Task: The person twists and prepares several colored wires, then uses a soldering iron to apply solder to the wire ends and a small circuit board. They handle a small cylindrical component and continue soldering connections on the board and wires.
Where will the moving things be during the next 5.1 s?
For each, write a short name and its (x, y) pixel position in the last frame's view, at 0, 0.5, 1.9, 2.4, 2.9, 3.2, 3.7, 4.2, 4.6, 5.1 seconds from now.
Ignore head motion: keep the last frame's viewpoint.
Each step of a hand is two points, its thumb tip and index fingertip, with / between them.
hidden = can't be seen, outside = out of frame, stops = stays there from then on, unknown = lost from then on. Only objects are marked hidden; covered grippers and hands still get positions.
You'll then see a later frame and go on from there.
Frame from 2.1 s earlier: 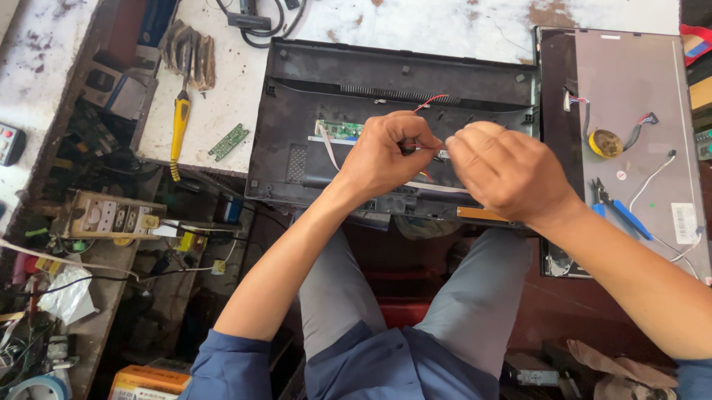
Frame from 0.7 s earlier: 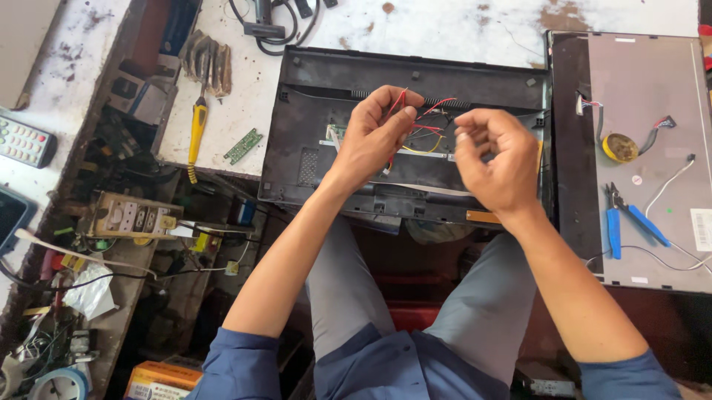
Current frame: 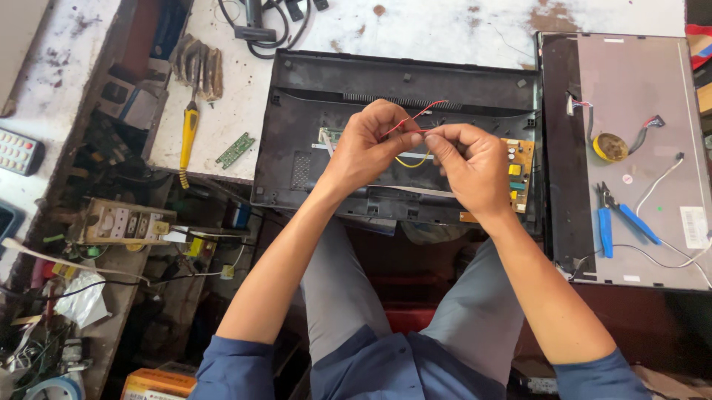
bundle of red and yellow wires: (409, 127) (408, 120) (407, 120) (409, 121) (403, 121) (404, 124) (416, 134) (406, 133) (413, 143) (410, 137)
left hand: (420, 139)/(414, 135) (413, 121)/(399, 125) (408, 107)/(413, 109) (413, 116)/(417, 119) (413, 123)/(412, 131) (419, 128)/(415, 140) (424, 149)/(424, 144) (418, 146)/(419, 142) (422, 151)/(423, 143) (424, 147)/(424, 139)
right hand: (429, 137)/(427, 139) (445, 101)/(448, 96) (418, 117)/(434, 106) (419, 123)/(446, 116) (429, 130)/(438, 111) (439, 141)/(423, 124) (444, 137)/(445, 146) (440, 151)/(437, 133) (436, 145)/(433, 147) (438, 151)/(439, 138)

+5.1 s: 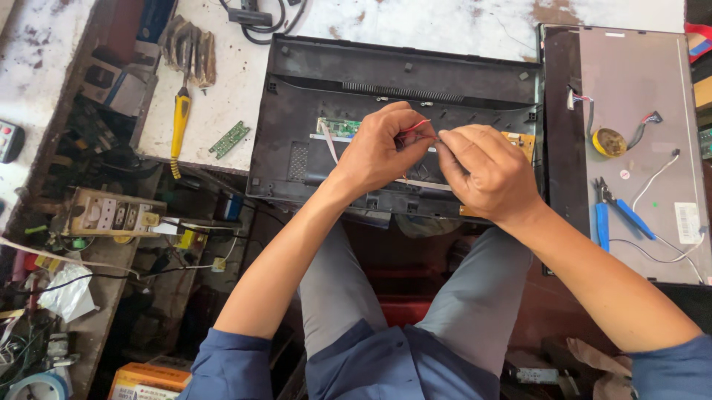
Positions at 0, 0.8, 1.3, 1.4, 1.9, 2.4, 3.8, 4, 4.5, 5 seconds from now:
bundle of red and yellow wires: (414, 132) (412, 136) (412, 134) (413, 135) (414, 137) (416, 135) (413, 130) (410, 122) (412, 121) (412, 112)
left hand: (428, 142)/(428, 134) (427, 144)/(425, 137) (426, 145)/(426, 139) (426, 145)/(427, 139) (429, 147)/(428, 142) (428, 147)/(430, 144) (429, 143)/(427, 138) (428, 131)/(424, 126) (432, 132)/(426, 129) (433, 112)/(431, 114)
right hand: (443, 147)/(445, 134) (439, 144)/(442, 138) (460, 144)/(462, 133) (450, 151)/(452, 137) (457, 143)/(453, 141) (443, 146)/(442, 147) (444, 128)/(446, 140) (460, 115)/(451, 126) (445, 130)/(450, 128) (450, 153)/(447, 139)

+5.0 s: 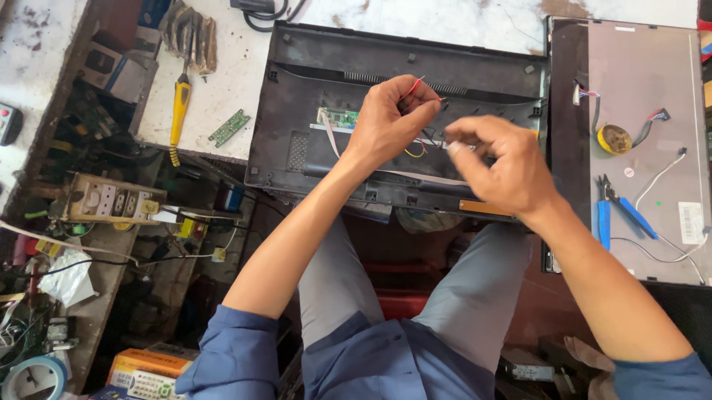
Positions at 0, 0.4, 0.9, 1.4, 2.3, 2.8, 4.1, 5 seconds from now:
bundle of red and yellow wires: (414, 102) (416, 97) (430, 99) (427, 105) (441, 113) (430, 111) (428, 104) (433, 111)
round yellow flux tin: (614, 139) (614, 139) (614, 139) (614, 139) (516, 123) (461, 108) (471, 113) (462, 168)
left hand: (436, 102)/(434, 105) (440, 91)/(434, 94) (434, 91)/(430, 94) (430, 96)/(432, 99) (432, 105)/(438, 105) (441, 106)/(440, 101) (429, 110)/(425, 94) (423, 107)/(435, 107)
right hand: (452, 144)/(450, 130) (462, 120)/(473, 130) (476, 112)/(476, 119) (577, 125)/(610, 116) (503, 144)/(516, 101) (452, 130)/(454, 90) (457, 132)/(473, 96) (459, 127)/(462, 112)

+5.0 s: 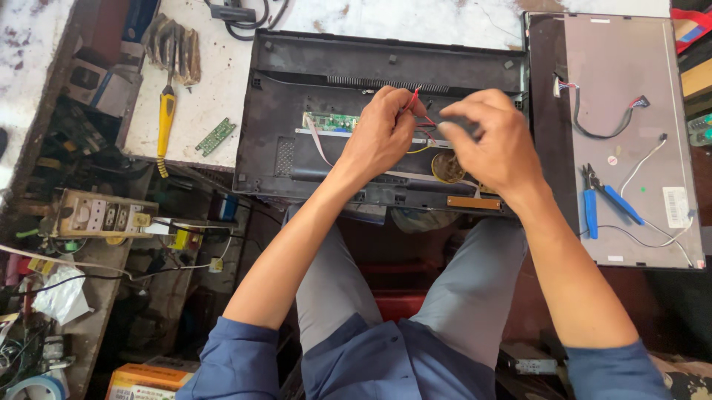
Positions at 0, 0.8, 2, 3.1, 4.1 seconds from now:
round yellow flux tin: (447, 167) (447, 167) (445, 121) (448, 158) (448, 158)
left hand: (408, 111)/(419, 110) (428, 113)/(428, 109) (434, 109)/(424, 113) (424, 111)/(426, 110) (430, 120)/(423, 128)
right hand: (444, 128)/(446, 113) (442, 111)/(451, 92) (433, 144)/(442, 105) (456, 147)/(456, 128) (460, 137)/(468, 119)

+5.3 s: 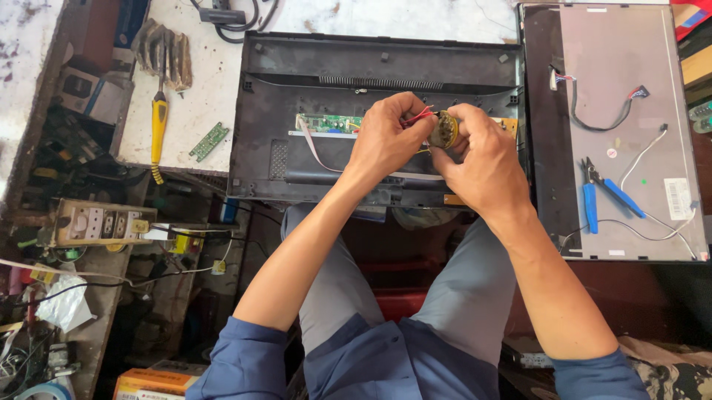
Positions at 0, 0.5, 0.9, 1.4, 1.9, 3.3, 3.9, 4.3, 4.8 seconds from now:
round yellow flux tin: (444, 129) (452, 132) (444, 152) (443, 159) (443, 159) (443, 159) (445, 138) stops
left hand: (431, 118)/(424, 119) (428, 120)/(421, 125) (427, 119)/(421, 123) (423, 126)/(424, 120) (422, 126)/(422, 125) (422, 127)/(421, 131) (426, 128)/(413, 134) (424, 127)/(409, 134) (421, 129)/(407, 134)
right hand: (433, 149)/(448, 115) (438, 148)/(458, 117) (434, 173)/(460, 133) (441, 150)/(442, 137) (443, 144)/(450, 120) (453, 145)/(470, 121) (432, 157)/(454, 123) (424, 159)/(444, 125) (428, 156)/(447, 128)

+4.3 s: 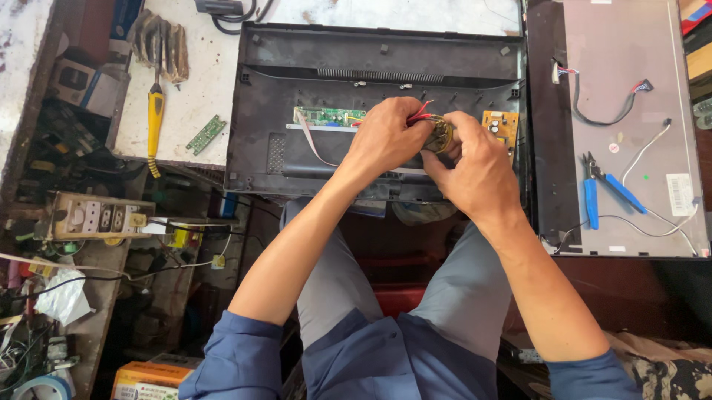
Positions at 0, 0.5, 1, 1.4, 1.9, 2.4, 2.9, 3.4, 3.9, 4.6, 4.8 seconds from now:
bundle of red and yellow wires: (421, 114) (416, 115) (415, 113) (418, 115) (424, 113) (422, 117) (384, 120) stops
round yellow flux tin: (439, 136) (441, 135) (442, 134) (442, 134) (442, 139) (563, 112) (578, 128) stops
yellow soldering iron: (156, 109) (156, 109) (156, 109) (156, 109) (156, 109) (156, 109) (156, 109) (150, 118) (184, 156) (532, 215) (664, 238)
small green circuit board: (206, 134) (206, 134) (206, 134) (206, 134) (206, 134) (206, 134) (206, 134) (206, 134) (206, 134) (206, 134) (134, 147)
left hand: (424, 122)/(408, 129) (420, 124)/(406, 129) (429, 121)/(429, 113) (430, 125)/(421, 128) (429, 120)/(417, 121) (430, 127)/(423, 125) (383, 142)/(367, 98) (116, 193)/(103, 187) (155, 209)/(142, 220) (182, 153)/(166, 141) (141, 168)/(129, 158)
right hand: (423, 154)/(444, 120) (427, 152)/(447, 123) (430, 150)/(448, 123) (428, 149)/(448, 121) (424, 155)/(443, 125) (556, 123)/(578, 115) (601, 122)/(625, 106) (332, 233)/(333, 229) (179, 240)/(138, 213) unknown

